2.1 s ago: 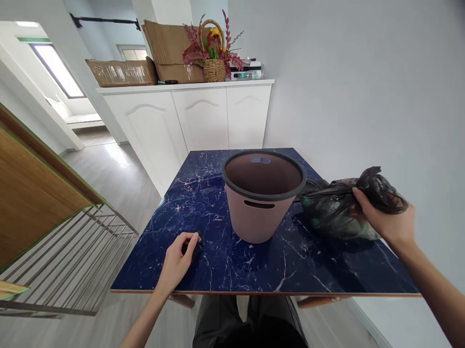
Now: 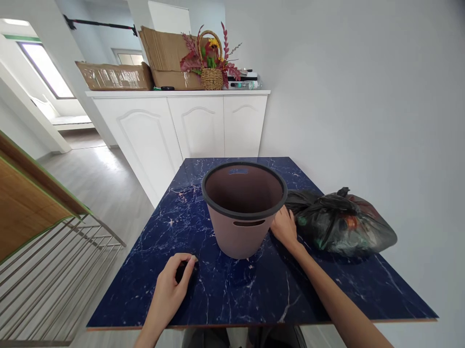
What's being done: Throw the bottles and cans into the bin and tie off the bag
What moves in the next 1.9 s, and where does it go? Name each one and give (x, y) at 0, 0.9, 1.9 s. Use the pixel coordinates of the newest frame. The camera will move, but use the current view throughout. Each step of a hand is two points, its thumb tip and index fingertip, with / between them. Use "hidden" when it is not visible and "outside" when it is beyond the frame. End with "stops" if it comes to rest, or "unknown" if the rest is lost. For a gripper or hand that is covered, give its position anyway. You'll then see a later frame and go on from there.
black bin liner: (299, 202) (286, 326) (215, 336)
left hand: (194, 261)/(195, 261) (215, 293)/(218, 286) (101, 322)/(142, 279)
right hand: (271, 214)/(272, 202) outside/(306, 317) outside/(297, 293)

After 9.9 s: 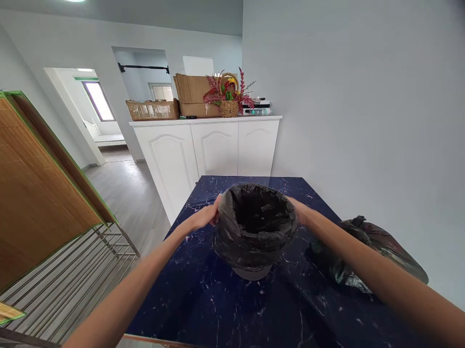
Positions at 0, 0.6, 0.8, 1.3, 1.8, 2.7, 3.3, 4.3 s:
pink plastic waste bin: (254, 246) (254, 240) (260, 236) (302, 207) (321, 204) (328, 207) stops
black bin liner: (255, 224) (255, 227) (260, 226) (303, 195) (324, 194) (332, 195) stops
left hand: (223, 200)/(223, 221) (241, 268)/(227, 213) (227, 272)/(215, 229) (207, 266)/(208, 251) (209, 265)/(210, 252) (209, 284)/(210, 260) (213, 294)/(211, 265) (213, 292)/(212, 264)
right hand: (270, 189)/(260, 199) (272, 208)/(264, 195) (289, 205)/(278, 185) (330, 182)/(329, 172) (339, 182)/(342, 168) (288, 290)/(279, 284) (289, 292)/(279, 286) (290, 293)/(280, 287)

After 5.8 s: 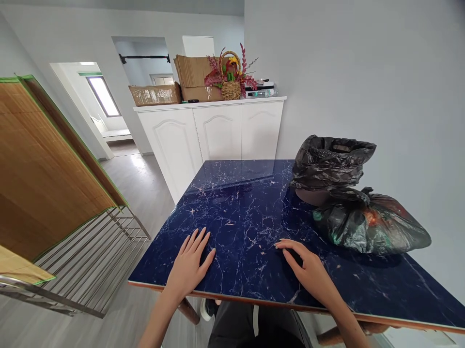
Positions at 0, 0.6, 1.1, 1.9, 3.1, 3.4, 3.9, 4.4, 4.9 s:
filled black trash bag: (369, 224) (369, 224) (369, 224) (364, 225) (248, 230) (253, 232) (253, 231) (257, 232) (242, 238)
right hand: (285, 251)/(276, 248) (285, 251)/(277, 247) (285, 251)/(277, 246) (344, 202)/(355, 194) (257, 225)/(258, 201) (259, 228)/(271, 197) (270, 223)/(271, 198) (302, 201)/(294, 198) (256, 246)/(237, 237)

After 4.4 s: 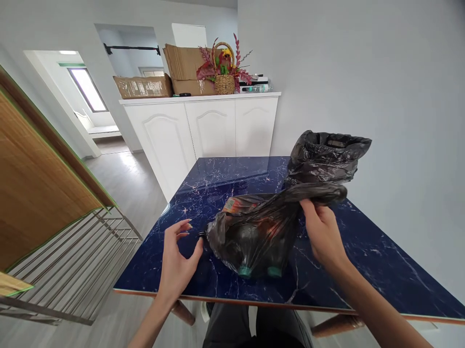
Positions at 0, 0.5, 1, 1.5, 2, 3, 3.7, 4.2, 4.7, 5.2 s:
filled black trash bag: (253, 232) (237, 239) (246, 245) (255, 249) (260, 266) (258, 262) (251, 251) (250, 253) (248, 262) (246, 263)
clear bottle with teal cap: hidden hidden hidden (243, 232) (243, 232) (243, 232) (226, 232) (166, 187) (179, 181) (181, 184)
left hand: (198, 237)/(189, 222) (226, 239)/(227, 224) (238, 246)/(235, 224) (205, 225)/(213, 216) (238, 263)/(232, 274) (238, 254)/(239, 228) (216, 243)/(212, 226) (139, 159)/(143, 157) (176, 158)/(172, 159) (184, 167)/(174, 163)
right hand: (299, 197)/(291, 195) (253, 248)/(231, 239) (262, 237)/(253, 224) (284, 276)/(281, 281) (293, 288)/(296, 294) (300, 249)/(301, 251) (301, 244)/(297, 242) (301, 246)/(297, 242) stops

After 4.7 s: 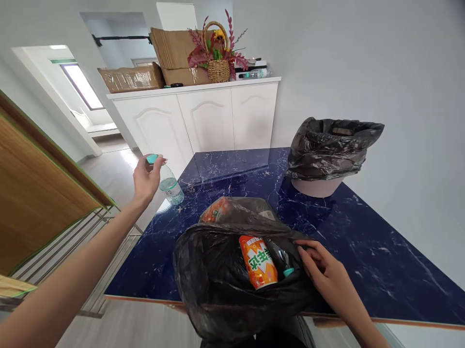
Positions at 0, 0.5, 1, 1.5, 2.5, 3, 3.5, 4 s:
clear bottle with teal cap: (280, 258) (280, 258) (280, 258) (280, 258) (282, 249) (207, 204) (149, 198) (157, 195)
left hand: (162, 156)/(159, 158) (172, 165)/(162, 161) (235, 257)/(256, 254) (253, 282)/(281, 272) (282, 255)/(288, 254) (194, 180)/(198, 172) (145, 173)/(138, 175) (157, 178)/(145, 175)
right hand: (298, 251)/(295, 244) (298, 251)/(295, 246) (299, 251)/(294, 249) (295, 258)/(296, 248) (301, 266)/(293, 242) (299, 265)/(293, 241) stops

